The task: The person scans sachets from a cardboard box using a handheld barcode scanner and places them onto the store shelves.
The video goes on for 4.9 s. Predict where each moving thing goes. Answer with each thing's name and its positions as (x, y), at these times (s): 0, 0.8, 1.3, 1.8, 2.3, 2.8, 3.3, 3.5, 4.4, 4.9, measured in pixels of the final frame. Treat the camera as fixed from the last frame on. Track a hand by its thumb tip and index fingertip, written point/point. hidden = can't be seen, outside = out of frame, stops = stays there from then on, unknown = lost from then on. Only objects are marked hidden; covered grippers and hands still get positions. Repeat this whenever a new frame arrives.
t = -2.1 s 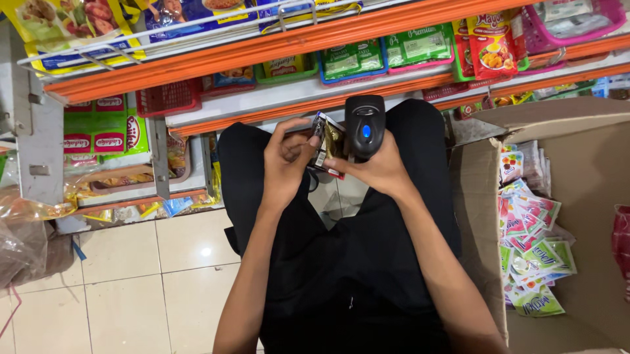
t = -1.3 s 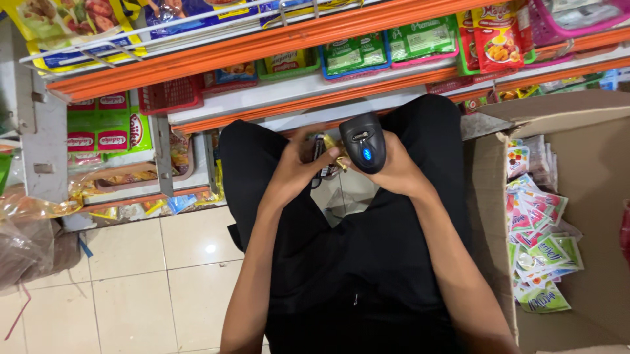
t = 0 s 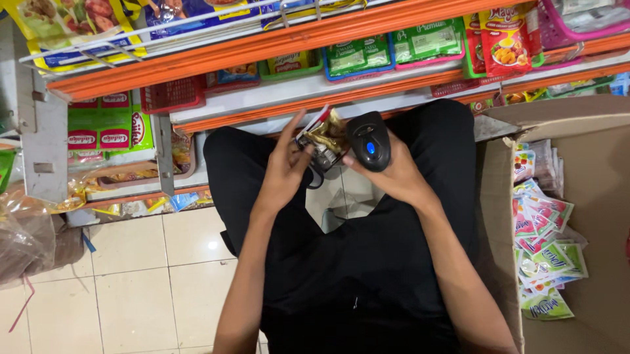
black handheld barcode scanner: (369, 141) (352, 146) (327, 167) (376, 135) (424, 159) hidden hidden hidden hidden outside
gold and dark brown sachet: (323, 139) (284, 121) (279, 120) (317, 154) (353, 176) hidden hidden hidden hidden hidden
left hand: (312, 152)/(301, 110) (288, 130)/(289, 113) (286, 136)/(282, 119) (324, 179)/(299, 117) (350, 175)/(341, 150) unknown
right hand: (348, 161)/(356, 143) (332, 164)/(347, 175) (313, 190)/(329, 189) (338, 154)/(348, 147) (378, 187)/(395, 164) outside unknown

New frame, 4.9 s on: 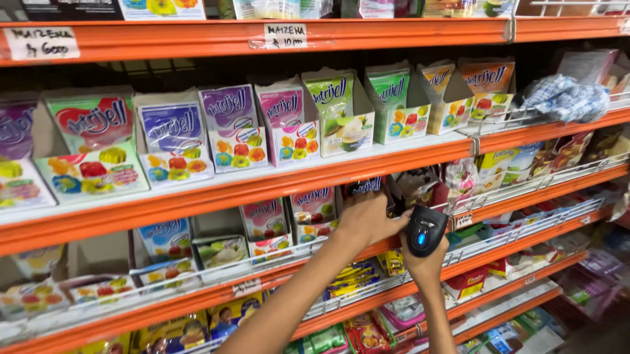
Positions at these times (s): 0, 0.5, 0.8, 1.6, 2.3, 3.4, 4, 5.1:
black handheld barcode scanner: (425, 230) (429, 238) outside outside outside outside outside outside
left hand: (407, 215)/(380, 212) (398, 211)/(395, 195) (371, 293)/(371, 282) outside outside outside outside outside
right hand: (401, 231)/(410, 221) (407, 239)/(429, 237) outside outside outside outside outside outside

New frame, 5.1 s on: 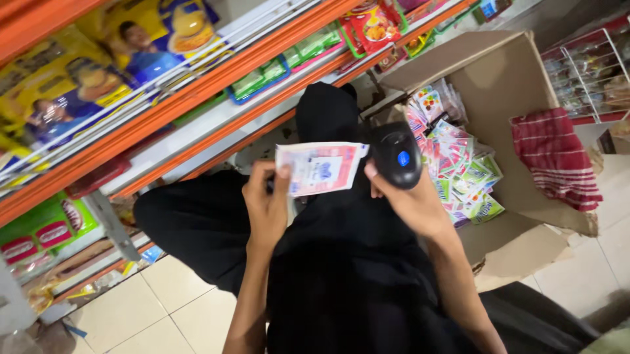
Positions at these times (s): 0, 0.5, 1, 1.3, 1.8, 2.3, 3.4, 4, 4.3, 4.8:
black handheld barcode scanner: (396, 154) (335, 235) (379, 219) (388, 197) (390, 202) (415, 198) outside outside outside outside
pink Nutrijell sachet: (320, 168) (311, 185) (224, 275) (265, 187) (283, 217) (331, 237) hidden hidden hidden hidden
left hand: (298, 169)/(292, 171) (290, 171)/(288, 186) (219, 217)/(217, 198) (249, 174)/(248, 184) (282, 186)/(283, 191) (311, 205)/(305, 214) unknown
right hand: (370, 170)/(370, 165) (353, 253)/(344, 237) (356, 236)/(370, 225) (361, 216)/(382, 216) (360, 217)/(376, 226) (377, 213)/(378, 185) outside outside outside outside

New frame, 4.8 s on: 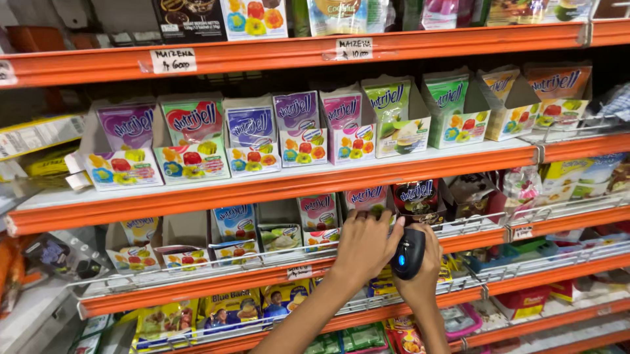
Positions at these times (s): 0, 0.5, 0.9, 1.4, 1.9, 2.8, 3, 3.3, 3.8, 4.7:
black handheld barcode scanner: (408, 252) outside outside outside outside outside outside outside outside outside
left hand: (402, 222)/(387, 217) outside outside outside outside outside outside outside outside outside
right hand: (393, 254)/(406, 228) outside outside outside outside outside outside outside outside outside

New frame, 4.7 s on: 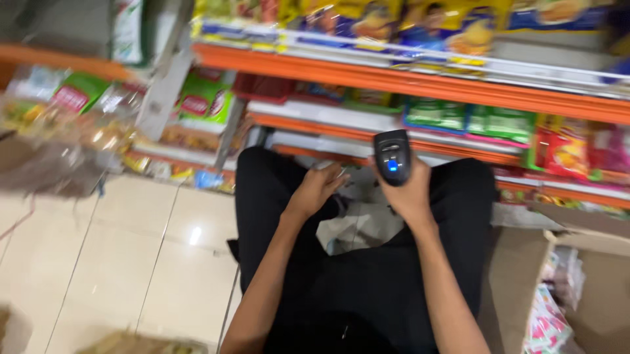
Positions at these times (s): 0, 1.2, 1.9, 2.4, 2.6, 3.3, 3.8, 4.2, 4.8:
black handheld barcode scanner: (393, 156) outside outside outside outside outside (560, 310) (539, 256) outside
pink Nutrijell sachet: (330, 169) hidden outside outside outside outside hidden hidden hidden
pink Nutrijell sachet: hidden hidden hidden hidden hidden hidden hidden (507, 262) outside
right hand: (370, 159)/(384, 156) outside outside (610, 177)/(621, 181) (586, 174)/(591, 180) (625, 311)/outside (553, 332)/(558, 330) (527, 268)/(539, 266) outside

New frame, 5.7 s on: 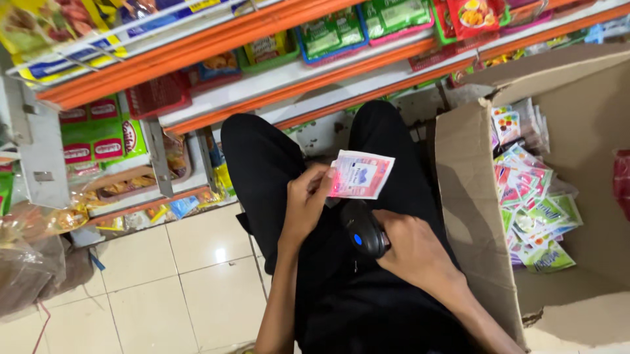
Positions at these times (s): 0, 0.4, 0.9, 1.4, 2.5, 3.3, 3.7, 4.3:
black handheld barcode scanner: (363, 229) (385, 222) (421, 218) (415, 219) (455, 205) hidden hidden hidden
pink Nutrijell sachet: (360, 175) (340, 172) (315, 164) (255, 155) (377, 179) hidden hidden hidden
left hand: (331, 172)/(335, 174) (321, 171)/(326, 171) (309, 163)/(320, 156) (298, 158)/(313, 147) (361, 165)/(359, 163) unknown
right hand: (378, 240)/(378, 229) (390, 234)/(388, 219) (402, 223)/(414, 214) (396, 224)/(408, 216) (413, 212)/(434, 180) outside unknown

